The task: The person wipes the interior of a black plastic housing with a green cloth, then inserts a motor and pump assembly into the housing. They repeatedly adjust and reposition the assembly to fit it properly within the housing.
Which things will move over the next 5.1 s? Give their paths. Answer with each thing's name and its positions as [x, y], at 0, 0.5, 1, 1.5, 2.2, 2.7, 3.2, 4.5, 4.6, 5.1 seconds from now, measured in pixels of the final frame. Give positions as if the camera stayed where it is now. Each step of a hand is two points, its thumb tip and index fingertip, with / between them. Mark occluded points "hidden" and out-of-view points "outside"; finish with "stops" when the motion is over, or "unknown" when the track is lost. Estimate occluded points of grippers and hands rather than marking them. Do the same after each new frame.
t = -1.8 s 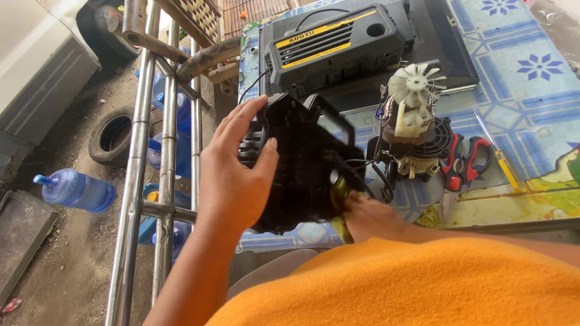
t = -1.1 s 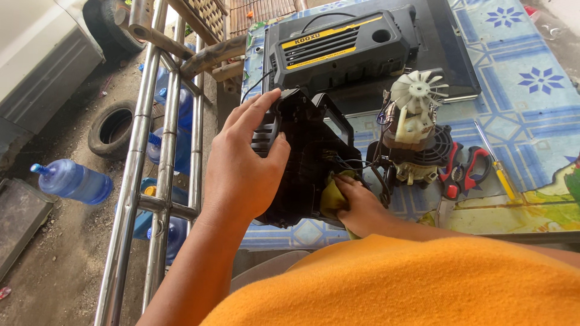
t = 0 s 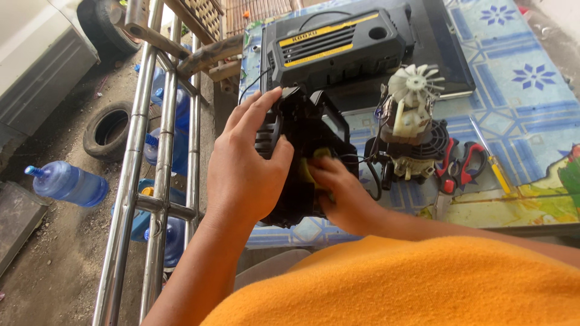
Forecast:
black plastic housing: [303, 154] [308, 149] [304, 154] [302, 157] [299, 157] [312, 155] [310, 154] [292, 147] [290, 150] [282, 147]
green cloth: [313, 170] [315, 172] [315, 169] [322, 188] [322, 190] [355, 217] [354, 213] [313, 176] [310, 183] [306, 185]
left hand: [283, 143]/[278, 88] [290, 145]/[284, 87] [289, 150]/[283, 90] [282, 146]/[277, 88] [279, 143]/[273, 87] [297, 156]/[298, 93] [291, 154]/[290, 91] [273, 134]/[268, 79] [269, 135]/[264, 82] [260, 130]/[255, 87]
right hand: [326, 195]/[309, 171] [321, 191]/[303, 164] [309, 194]/[307, 161] [324, 209]/[318, 198] [318, 194]/[323, 185] [332, 181]/[333, 166] [317, 185]/[313, 176] [303, 188]/[291, 170] [310, 201]/[299, 185] [299, 201]/[289, 185]

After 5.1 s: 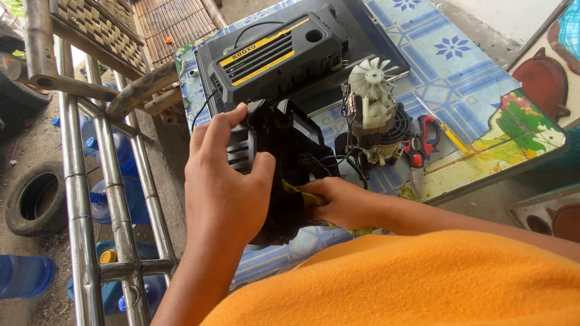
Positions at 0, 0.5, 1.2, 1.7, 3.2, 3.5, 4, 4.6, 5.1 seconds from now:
black plastic housing: [285, 168] [282, 170] [278, 170] [276, 184] [283, 192] [286, 198] [275, 172] [268, 177] [269, 178]
green cloth: [306, 197] [306, 193] [305, 191] [323, 156] [307, 171] [297, 168] [293, 156] [340, 190] [328, 209]
left hand: [260, 157]/[241, 113] [257, 156]/[238, 112] [256, 163]/[231, 113] [249, 178]/[225, 129] [265, 180]/[238, 133] [265, 174]/[242, 128] [268, 180]/[244, 131] [241, 159]/[221, 121] [233, 171]/[216, 130]
right hand: [305, 215]/[289, 201] [306, 210]/[285, 184] [307, 206]/[285, 190] [314, 120]/[312, 106] [314, 163]/[295, 144] [299, 171]/[277, 145] [287, 193]/[294, 189] [335, 174]/[327, 163] [340, 213]/[335, 212]

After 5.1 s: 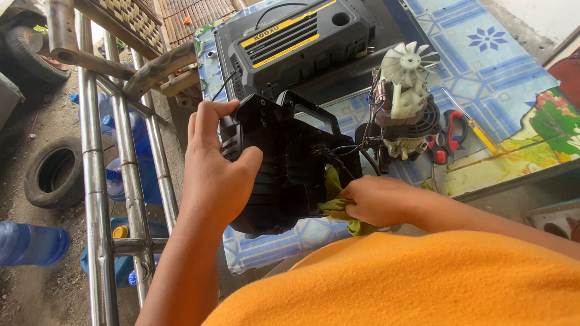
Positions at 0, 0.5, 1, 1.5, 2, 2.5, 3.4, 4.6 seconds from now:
black plastic housing: [285, 165] [284, 163] [289, 162] [293, 160] [293, 160] [291, 158] [293, 162] [299, 170]
green cloth: [339, 201] [313, 177] [325, 175] [324, 182] [341, 189] [328, 188] [349, 182] [497, 153]
left hand: [249, 154]/[235, 112] [252, 153]/[235, 109] [261, 149]/[243, 107] [265, 149]/[247, 106] [260, 149]/[242, 109] [262, 145]/[241, 104] [262, 148]/[241, 109] [264, 147]/[227, 117]
right hand: [351, 206]/[346, 205] [324, 190]/[303, 175] [338, 201]/[311, 194] [343, 211]/[316, 205] [350, 203]/[334, 207] [353, 210]/[329, 209] [368, 209]/[349, 211] [411, 157]/[408, 132]

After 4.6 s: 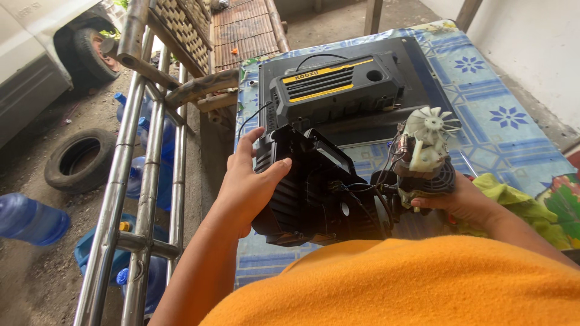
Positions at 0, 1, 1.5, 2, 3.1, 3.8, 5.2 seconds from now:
black plastic housing: [313, 190] [323, 185] [349, 223] [357, 213] stops
motor and pump assembly: [424, 161] [359, 141] [333, 193] [324, 195] [400, 217] [398, 213] [418, 212]
left hand: [288, 162]/[260, 130] [276, 163]/[262, 134] [280, 201]/[267, 190] [360, 262]/[370, 256] [400, 217]/[403, 218] [363, 135]/[373, 140] [428, 224]/[436, 226]
right hand: [416, 202]/[417, 179] [402, 183]/[403, 139] [385, 207]/[385, 167] [378, 201]/[377, 168] [407, 249]/[399, 214] [419, 256]/[399, 219] [409, 236]/[399, 221]

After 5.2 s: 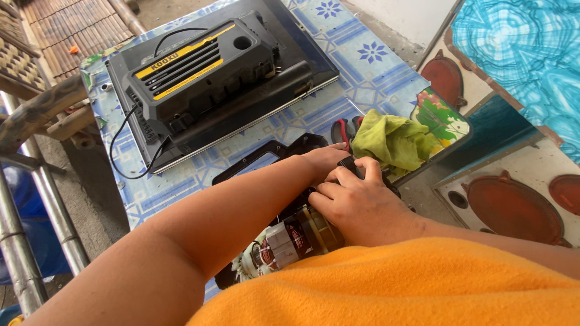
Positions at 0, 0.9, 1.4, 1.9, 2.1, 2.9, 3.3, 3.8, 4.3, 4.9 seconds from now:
black plastic housing: [285, 204] [285, 204] [285, 204] [291, 223] [286, 229] [271, 216] [267, 221] [262, 217] [260, 220] [259, 224]
motor and pump assembly: [304, 235] [306, 240] [296, 221] [273, 208] [268, 213] [248, 196] [250, 203] [246, 195] [249, 197] [259, 195]
black power cable: hidden [277, 130] [231, 147] [220, 159] stops
left hand: [346, 184]/[353, 183] [237, 111]/[244, 111] [206, 129]/[221, 155] [200, 218]/[208, 219] [206, 230]/[208, 223] [188, 227]/[187, 220] stops
right hand: [330, 211]/[317, 200] [324, 231]/[320, 209] [323, 228]/[316, 190] [306, 222]/[288, 182] [301, 223]/[281, 185] [283, 200]/[262, 172] [281, 210]/[257, 176] [281, 198]/[259, 170] [284, 196]/[262, 172] [290, 203]/[274, 174]

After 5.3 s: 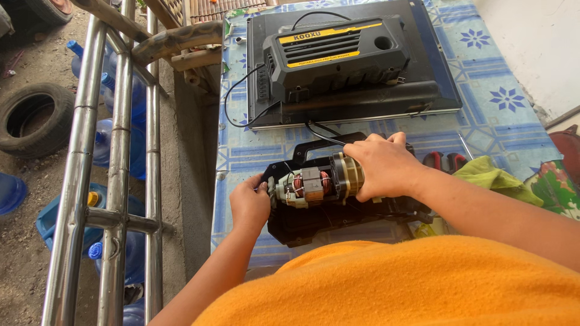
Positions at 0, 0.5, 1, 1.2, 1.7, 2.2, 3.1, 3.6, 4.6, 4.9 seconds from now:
black plastic housing: [343, 204] [351, 209] [359, 214] stops
left hand: [264, 184]/[264, 176] [264, 185]/[260, 174] [299, 165]/[295, 166] [298, 171]/[303, 163] [301, 190]/[308, 172] [318, 212]/[294, 171] [280, 211]/[276, 183] [285, 215]/[278, 184] [286, 219]/[278, 196] [287, 219]/[279, 198]
right hand: [362, 200]/[352, 162] [366, 197]/[353, 161] [360, 210]/[354, 170] [361, 208]/[359, 169] [364, 207]/[352, 168] [447, 69]/[393, 92] [391, 188]/[389, 148] [397, 176]/[385, 141] [392, 168]/[386, 132] [386, 164]/[378, 133]

